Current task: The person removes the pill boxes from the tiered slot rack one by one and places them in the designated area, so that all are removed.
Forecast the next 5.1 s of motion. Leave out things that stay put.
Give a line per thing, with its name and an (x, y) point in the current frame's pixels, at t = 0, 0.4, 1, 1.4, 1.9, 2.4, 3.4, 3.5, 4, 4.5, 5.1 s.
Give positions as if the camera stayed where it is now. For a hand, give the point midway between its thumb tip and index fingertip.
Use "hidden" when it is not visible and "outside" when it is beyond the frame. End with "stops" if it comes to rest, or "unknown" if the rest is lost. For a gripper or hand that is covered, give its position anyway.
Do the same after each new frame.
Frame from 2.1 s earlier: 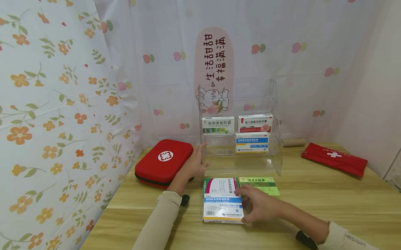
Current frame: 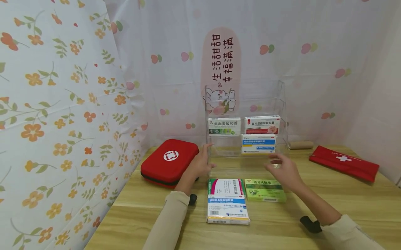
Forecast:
blue and white pill box: (259, 144) (259, 144) (259, 144) (258, 144) (258, 144) (257, 144) (252, 140) (252, 139) (255, 146) (263, 156) (268, 174)
right hand: (270, 161) (271, 152) (270, 143) (269, 140) (269, 141) (269, 141) (266, 137) (267, 137) (272, 143) (280, 152) (285, 168)

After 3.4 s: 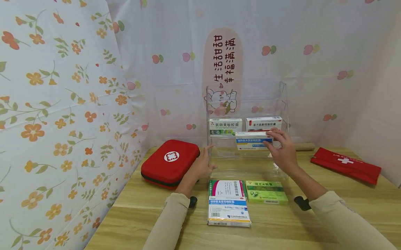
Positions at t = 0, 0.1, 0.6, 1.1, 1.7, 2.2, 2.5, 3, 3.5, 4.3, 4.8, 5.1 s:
blue and white pill box: (254, 141) (254, 141) (257, 147) (265, 158) (269, 176) (274, 193) (276, 204) (277, 209) (277, 212) (274, 214) stops
right hand: (268, 139) (268, 139) (273, 144) (282, 154) (287, 170) (291, 185) (291, 194) (291, 198) (291, 201) (290, 206) (292, 212) (292, 214)

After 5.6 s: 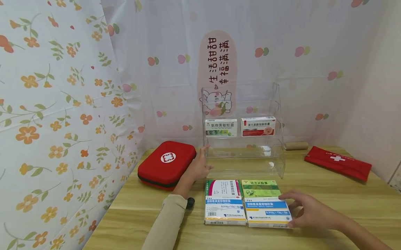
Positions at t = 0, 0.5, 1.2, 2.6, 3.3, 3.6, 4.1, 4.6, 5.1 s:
right hand: (286, 212) (286, 212) (287, 204) (276, 162) (274, 142) (272, 137) (268, 129) (267, 123) (266, 124)

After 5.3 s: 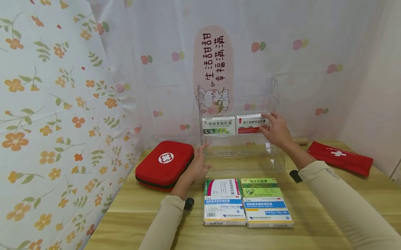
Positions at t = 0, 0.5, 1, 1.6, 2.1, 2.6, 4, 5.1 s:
red and white pill box: (253, 124) (253, 124) (253, 122) (253, 118) (255, 111) (257, 116) (266, 142) (281, 162)
right hand: (264, 122) (264, 121) (265, 118) (267, 113) (270, 109) (274, 113) (288, 136) (301, 154)

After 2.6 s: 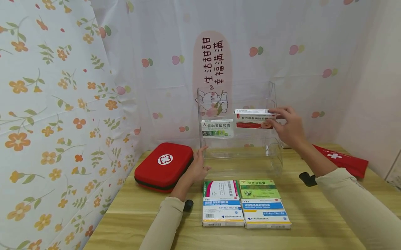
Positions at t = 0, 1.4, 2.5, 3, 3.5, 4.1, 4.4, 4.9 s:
red and white pill box: (255, 119) (264, 144) (278, 164) (289, 174) (301, 180) (302, 187) stops
right hand: (272, 115) (285, 138) (298, 156) (310, 165) (320, 171) (317, 177) (314, 176) (317, 178)

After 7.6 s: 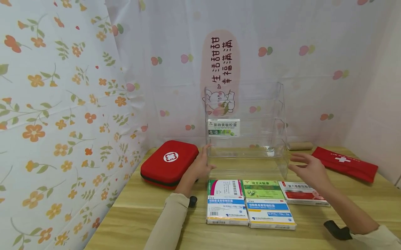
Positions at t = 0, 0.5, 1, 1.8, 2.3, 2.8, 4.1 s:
right hand: (292, 160) (273, 154) (265, 145) (254, 132) (246, 129) (238, 126) (237, 124)

